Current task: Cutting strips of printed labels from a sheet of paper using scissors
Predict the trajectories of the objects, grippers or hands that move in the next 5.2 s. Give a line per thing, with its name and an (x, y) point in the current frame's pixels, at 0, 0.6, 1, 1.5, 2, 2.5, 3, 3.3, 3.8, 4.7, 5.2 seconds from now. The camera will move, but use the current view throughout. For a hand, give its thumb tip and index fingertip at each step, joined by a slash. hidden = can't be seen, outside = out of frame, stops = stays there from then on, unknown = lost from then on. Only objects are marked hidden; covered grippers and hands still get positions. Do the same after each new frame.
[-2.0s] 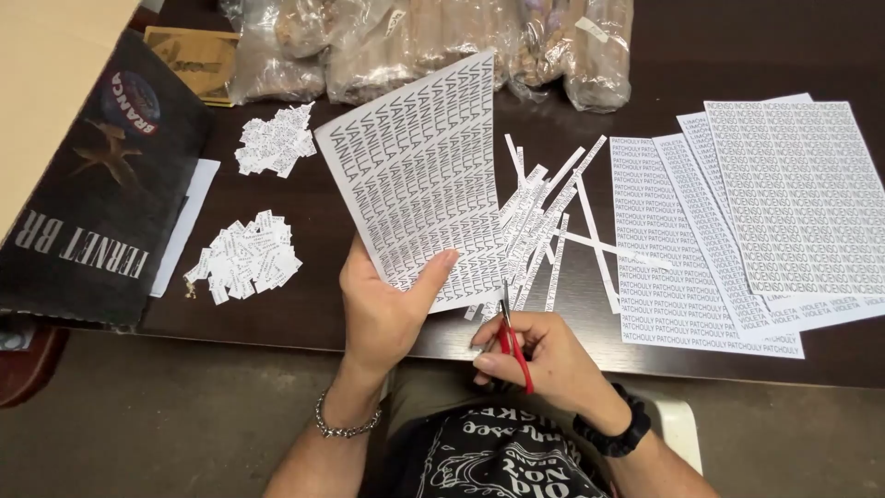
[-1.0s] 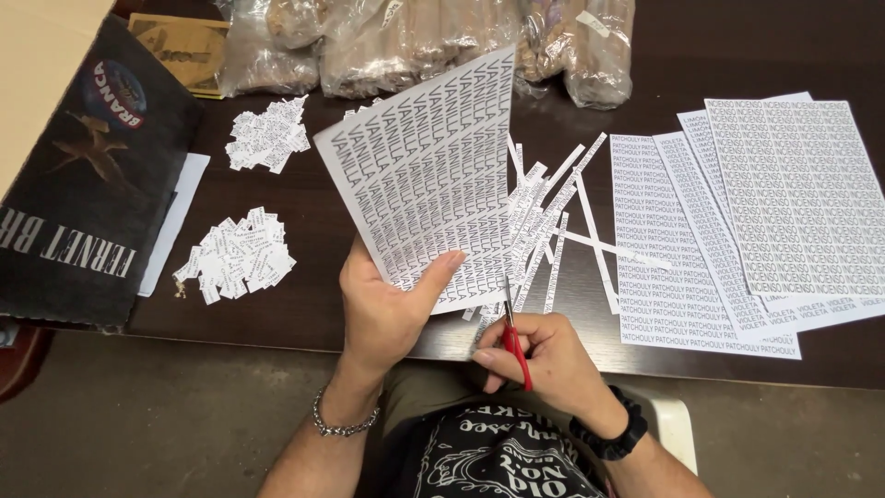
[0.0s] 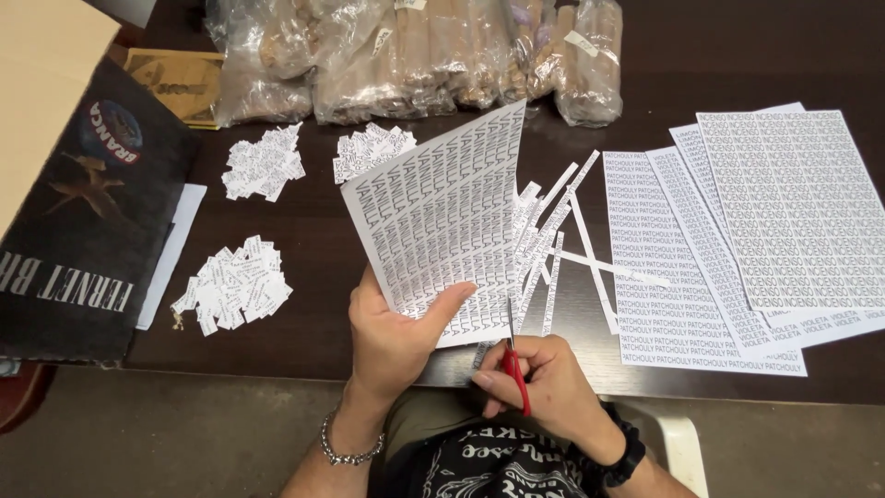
VAINILLA label sheet: (442, 225) (445, 231) (450, 235) (454, 239) (459, 252) (460, 259) (465, 272) (465, 279) (465, 289) (465, 311) (467, 317)
red-handled scissors: (510, 354) (512, 352) (515, 353) (517, 355) (520, 352) (526, 348) (525, 350) (524, 349) (522, 348) (523, 351) (525, 344)
left hand: (468, 289)/(428, 249) (469, 297)/(432, 252) (472, 300)/(433, 252) (476, 307)/(438, 253) (479, 318)/(444, 263) (462, 318)/(452, 278) (468, 280)/(440, 242) (468, 290)/(437, 261) (476, 302)/(441, 269) (477, 318)/(447, 274) (481, 323)/(451, 279)
right hand: (473, 376)/(477, 382) (473, 372)/(477, 379) (474, 374)/(478, 378) (473, 369)/(470, 367) (477, 369)/(477, 374) (478, 376)/(478, 363) (477, 375)/(523, 384) (479, 378)/(485, 357) (476, 375)/(513, 389) (472, 371)/(489, 378) (474, 368)/(476, 351)

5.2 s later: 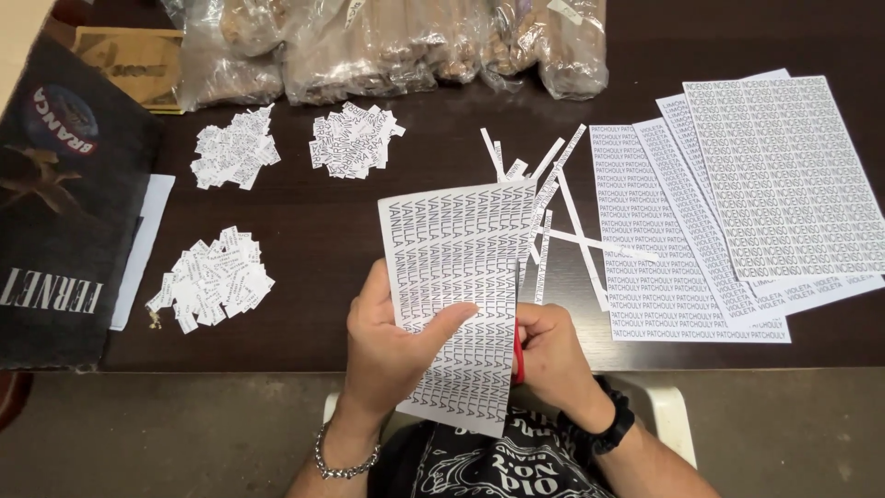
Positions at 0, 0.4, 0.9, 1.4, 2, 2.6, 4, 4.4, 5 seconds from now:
VAINILLA label sheet: (458, 304) (453, 304) (450, 326) (450, 334) (450, 338) (449, 344) (443, 347) (425, 280) (334, 172)
red-handled scissors: (517, 328) (516, 331) (513, 330) (513, 330) (512, 325) (514, 325) (508, 280) (526, 257) (485, 342)
left hand: (472, 310)/(439, 266) (450, 284)/(452, 274) (454, 287)/(428, 317) (456, 292)/(447, 311) (456, 299)/(462, 292) (456, 303)/(446, 314) (463, 309)/(445, 325) (439, 261)/(426, 283) (386, 242)/(385, 254)
right hand: (467, 355)/(468, 337) (466, 353)/(486, 361) (462, 360)/(468, 350) (461, 354)/(490, 360) (460, 351)/(457, 324) (461, 347)/(476, 347) (457, 300)/(464, 290) (468, 288)/(484, 265) (455, 386)/(452, 365)

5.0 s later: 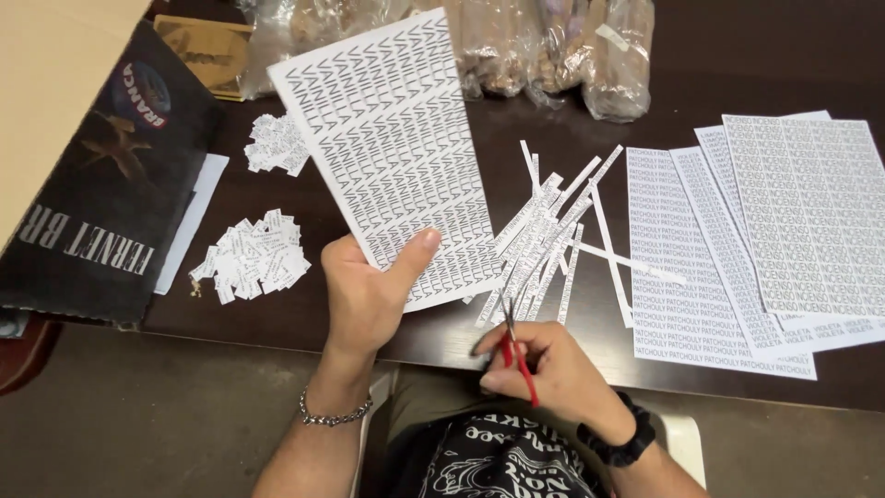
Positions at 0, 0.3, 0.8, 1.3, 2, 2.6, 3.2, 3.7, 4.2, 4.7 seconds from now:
VAINILLA label sheet: (393, 163) (419, 177) (426, 177) (427, 173) (452, 187) (469, 195) (473, 206) (480, 219) (487, 236) (476, 259)
red-handled scissors: (512, 343) (508, 338) (511, 339) (513, 337) (517, 329) (524, 330) (527, 331) stops
left hand: (433, 233)/(430, 246) (451, 248)/(421, 287) (453, 257)/(449, 259) (456, 252)/(450, 253) (483, 265)/(456, 242) (491, 273)/(466, 242) (496, 283)/(471, 248) (504, 293)/(477, 257) (508, 314)/(485, 284) (480, 271)/(471, 286)
right hand: (479, 382)/(477, 362) (476, 372)/(475, 355) (479, 375)/(475, 354) (476, 365)/(477, 359) (478, 353)/(481, 356) (483, 350)/(486, 355) (489, 350)/(494, 357) (489, 351)/(490, 352) (493, 358)/(495, 350) (483, 368)/(487, 353)

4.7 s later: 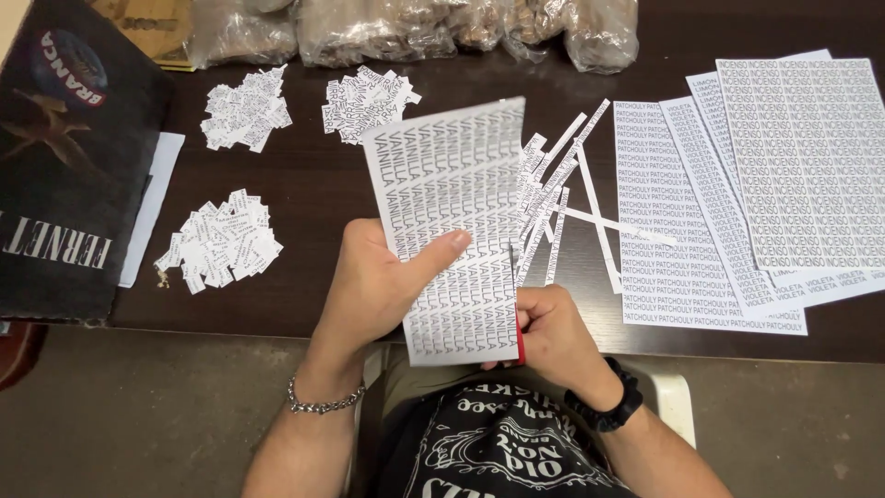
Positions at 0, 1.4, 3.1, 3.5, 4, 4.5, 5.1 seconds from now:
VAINILLA label sheet: (454, 232) (465, 275) (467, 304) (467, 308) (468, 320) stops
red-handled scissors: (517, 307) (526, 301) (526, 297) (525, 298) (526, 295) (525, 289) (521, 271)
left hand: (457, 246)/(450, 262) (470, 283)/(467, 288) (468, 270)/(463, 279) (472, 272)/(467, 280) (467, 281)/(464, 284) (474, 286)/(472, 287) (482, 275)/(476, 280)
right hand: (467, 345)/(471, 330) (475, 323)/(493, 326) (473, 325)/(476, 305) (482, 327)/(485, 308) (476, 321)/(480, 304) (481, 315)/(486, 301) (480, 287)/(491, 281)

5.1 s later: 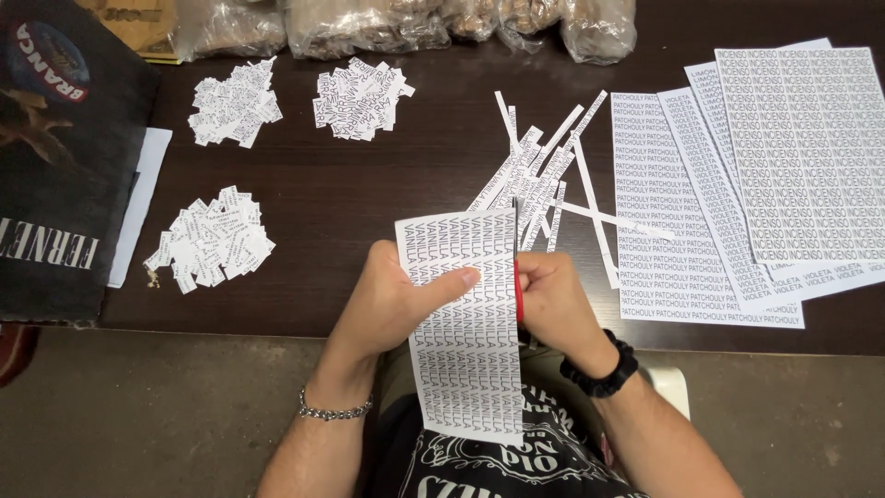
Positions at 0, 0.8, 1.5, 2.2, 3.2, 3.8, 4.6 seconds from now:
VAINILLA label sheet: (463, 324) (463, 241) (369, 156) (398, 167) (400, 164) (426, 170) (443, 186)
red-handled scissors: (517, 268) (569, 247) (495, 342) (492, 327) (496, 326) (504, 320) (509, 317)
left hand: (478, 275)/(472, 279) (485, 285)/(468, 271) (429, 229)/(386, 191) (448, 241)/(409, 202) (453, 243)/(410, 202) (471, 260)/(426, 214) (475, 273)/(436, 224)
right hand: (476, 284)/(487, 278) (509, 261)/(521, 241) (461, 383)/(457, 358) (458, 364)/(456, 347) (454, 355)/(462, 359) (461, 349)/(465, 352) (466, 340)/(468, 342)

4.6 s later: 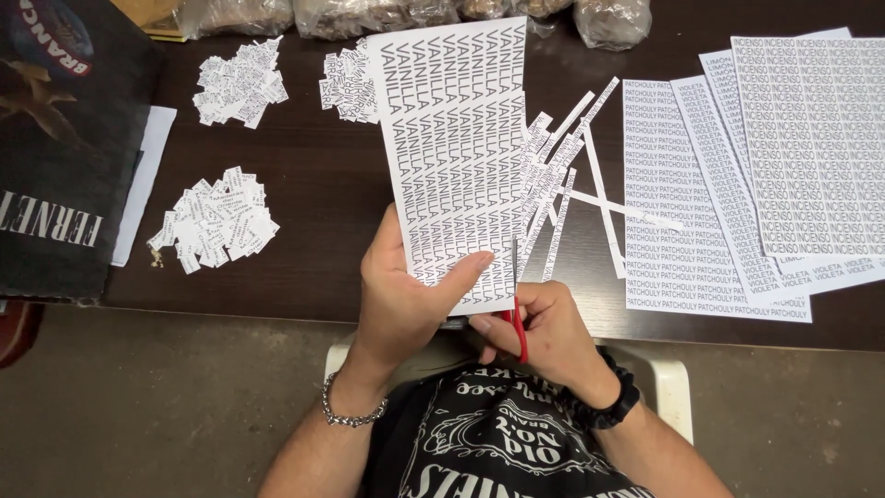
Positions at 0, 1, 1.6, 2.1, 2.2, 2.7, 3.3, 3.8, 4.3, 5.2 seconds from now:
VAINILLA label sheet: (454, 166) (453, 197) (464, 225) (463, 239) (469, 247) (461, 245) (467, 275) (465, 271) (468, 289) (461, 293)
red-handled scissors: (516, 303) (518, 300) (523, 303) (524, 303) (525, 303) (522, 301) (523, 298) (523, 297) (521, 287) (513, 279)
left hand: (485, 255)/(445, 205) (475, 241)/(461, 234) (473, 253)/(469, 261) (473, 265)/(471, 273) (474, 269)/(472, 276) (469, 263)/(463, 273) (471, 248)/(465, 254) (472, 252)/(468, 257) (474, 262)/(471, 265) (471, 265)/(466, 266)
right hand: (472, 325)/(473, 327) (474, 329)/(472, 319) (470, 341)/(474, 317) (468, 328)/(474, 315) (473, 325)/(478, 313) (472, 325)/(474, 314) (469, 328)/(472, 310) (471, 326)/(480, 316) (473, 318)/(482, 309) (463, 307)/(471, 295)

